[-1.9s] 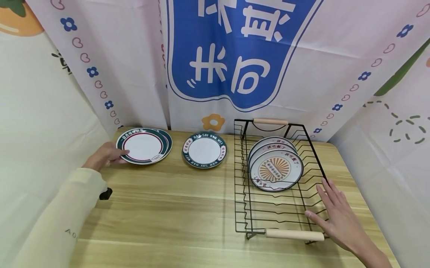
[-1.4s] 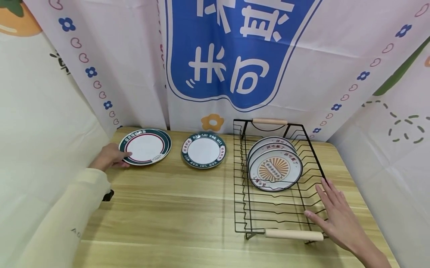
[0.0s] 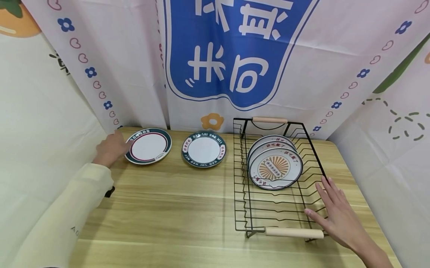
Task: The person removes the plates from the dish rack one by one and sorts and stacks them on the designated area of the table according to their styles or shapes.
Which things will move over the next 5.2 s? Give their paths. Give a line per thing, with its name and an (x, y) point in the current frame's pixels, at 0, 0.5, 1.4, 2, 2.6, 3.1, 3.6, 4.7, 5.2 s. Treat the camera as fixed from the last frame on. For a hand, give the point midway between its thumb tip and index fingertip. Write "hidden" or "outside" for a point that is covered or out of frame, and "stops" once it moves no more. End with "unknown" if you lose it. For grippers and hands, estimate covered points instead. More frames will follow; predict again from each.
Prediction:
white plate with orange sunburst: (275, 168) (275, 168) (275, 168) (275, 168) (276, 168) (276, 168) (276, 166) (264, 142) (235, 142)
left hand: (121, 138) (160, 126) (239, 146) (258, 155) (262, 158) (263, 158) (263, 157) (242, 137) (213, 138)

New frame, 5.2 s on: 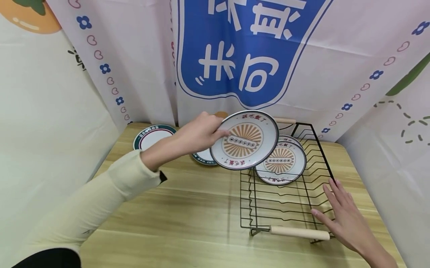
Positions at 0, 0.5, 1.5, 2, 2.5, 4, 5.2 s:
white plate with orange sunburst: (244, 140) (208, 154) (184, 181) (183, 185) (183, 186) (185, 194) (185, 194)
left hand: (222, 135) (184, 150) (164, 174) (162, 181) (159, 187) (161, 167) (263, 140)

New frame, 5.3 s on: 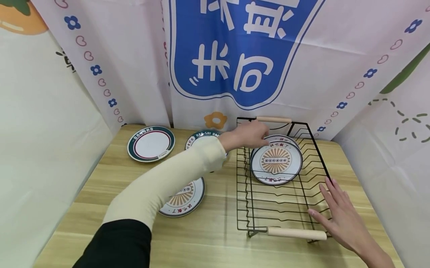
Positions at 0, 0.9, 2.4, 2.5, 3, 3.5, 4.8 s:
white plate with orange sunburst: (276, 161) (276, 161) (276, 151) (276, 150) (270, 146) (240, 146) (169, 177)
left hand: (261, 143) (266, 150) (262, 142) (262, 141) (253, 138) (219, 141) (149, 171)

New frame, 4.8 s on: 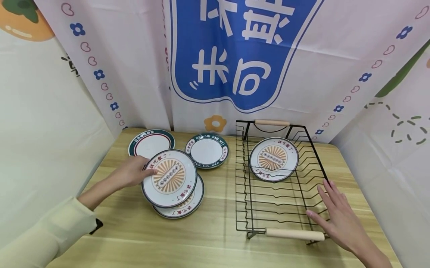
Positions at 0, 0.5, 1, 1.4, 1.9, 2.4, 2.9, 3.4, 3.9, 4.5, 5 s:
white plate with orange sunburst: (169, 178) (168, 183) (169, 187) (172, 189) (176, 190) (164, 179) stops
left hand: (150, 172) (149, 178) (147, 186) (150, 189) (154, 189) (172, 166) (224, 140) (250, 141) (263, 145) (262, 146) (260, 147)

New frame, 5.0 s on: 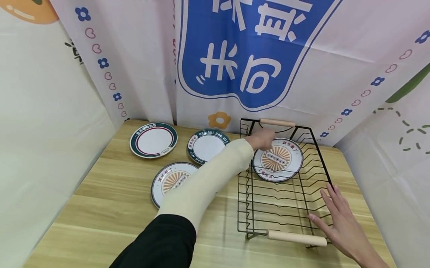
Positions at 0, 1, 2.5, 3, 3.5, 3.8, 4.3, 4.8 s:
white plate with orange sunburst: (277, 159) (280, 150) (210, 144) (182, 161) (171, 175) (170, 178) (172, 184) (178, 187)
left hand: (265, 147) (268, 138) (189, 138) (160, 154) (150, 167) (150, 170) (148, 181) (153, 188)

